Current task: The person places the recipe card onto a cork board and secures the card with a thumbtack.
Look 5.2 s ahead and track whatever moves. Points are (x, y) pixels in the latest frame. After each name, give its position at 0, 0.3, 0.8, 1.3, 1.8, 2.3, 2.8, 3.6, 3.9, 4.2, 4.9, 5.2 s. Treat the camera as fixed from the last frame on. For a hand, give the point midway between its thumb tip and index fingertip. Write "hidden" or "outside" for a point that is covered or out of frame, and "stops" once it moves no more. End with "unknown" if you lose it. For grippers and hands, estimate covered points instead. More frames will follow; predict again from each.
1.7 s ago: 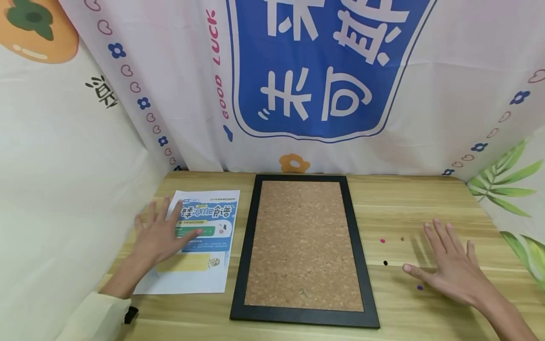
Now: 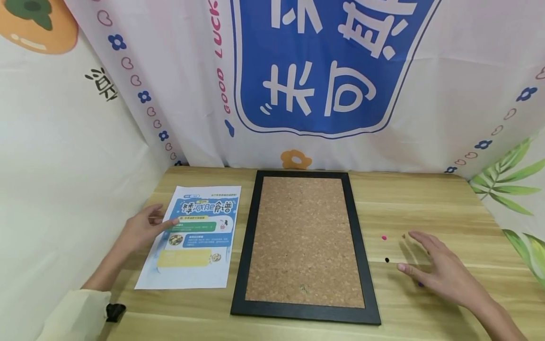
printed recipe card: (195, 235) (195, 235) (200, 237) (198, 235) (189, 226) (195, 217) (220, 216) (262, 220) (273, 223) (284, 224) (299, 233) (304, 234)
left hand: (162, 212) (161, 215) (161, 219) (162, 217) (151, 204) (153, 196) (179, 193) (221, 196) (232, 200) (242, 203) (259, 209) (264, 211)
right hand: (394, 249) (391, 251) (383, 257) (382, 258) (379, 260) stops

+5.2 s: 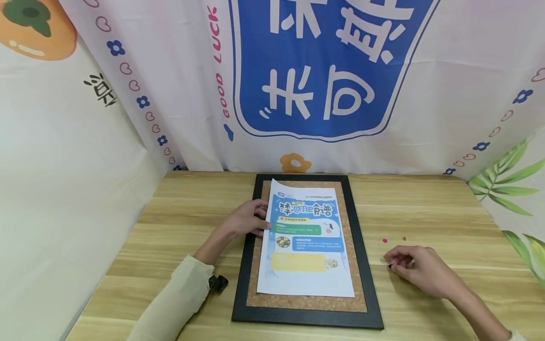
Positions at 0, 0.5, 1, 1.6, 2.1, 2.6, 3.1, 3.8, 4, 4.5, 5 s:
black thumbtack: (390, 266) (376, 258) (359, 246) (342, 237) (335, 229) (327, 225) (324, 222) (316, 214) (314, 213) (307, 208) (304, 202)
right hand: (378, 264) (366, 256) (349, 246) (336, 235) (327, 226) (320, 221) (317, 220) (309, 212) (307, 210) (299, 204) (296, 199)

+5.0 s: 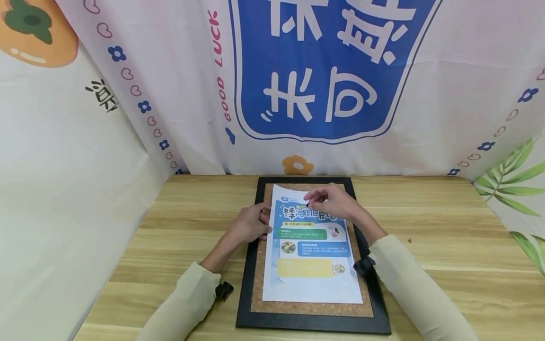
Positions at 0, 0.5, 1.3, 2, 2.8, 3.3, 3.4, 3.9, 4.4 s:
black thumbtack: (307, 205) (304, 200) (294, 195) (291, 194) (285, 194) stops
right hand: (300, 202) (296, 199) (287, 192) (283, 192) (277, 191) stops

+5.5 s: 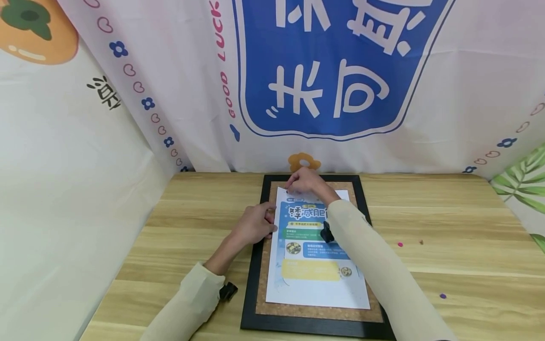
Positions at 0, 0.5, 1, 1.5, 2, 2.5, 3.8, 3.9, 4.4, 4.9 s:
right hand: (279, 188) (280, 188) (280, 187) (279, 187) (278, 187) (281, 188) (326, 211) (330, 213) (351, 219) (374, 232)

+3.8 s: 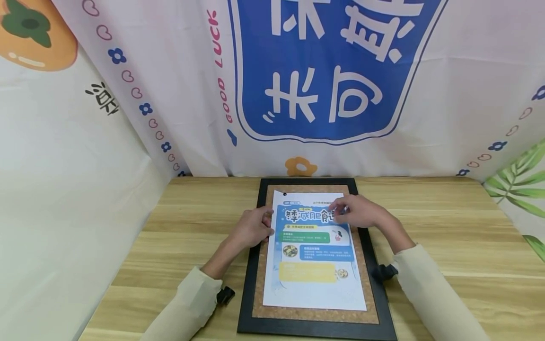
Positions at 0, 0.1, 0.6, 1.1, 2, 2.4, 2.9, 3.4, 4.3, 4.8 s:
pink thumbtack: (396, 247) (396, 247) (396, 247) (396, 247) (396, 246) (397, 247) (394, 246) (384, 239) (368, 225) (359, 217)
right hand: (323, 215) (327, 216) (347, 222) (371, 235) (385, 248) (386, 248) (384, 247) (374, 239) (360, 225) (350, 217)

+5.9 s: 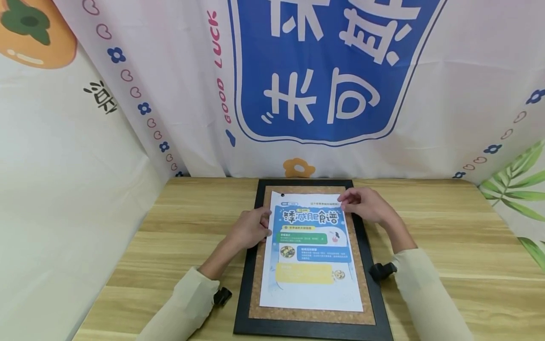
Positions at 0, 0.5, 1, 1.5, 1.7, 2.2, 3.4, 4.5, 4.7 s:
pink thumbtack: (342, 203) (340, 199) (340, 197) (336, 195) (335, 195) (333, 194) stops
right hand: (333, 204) (331, 200) (330, 197) (325, 195) (325, 195) (323, 194) stops

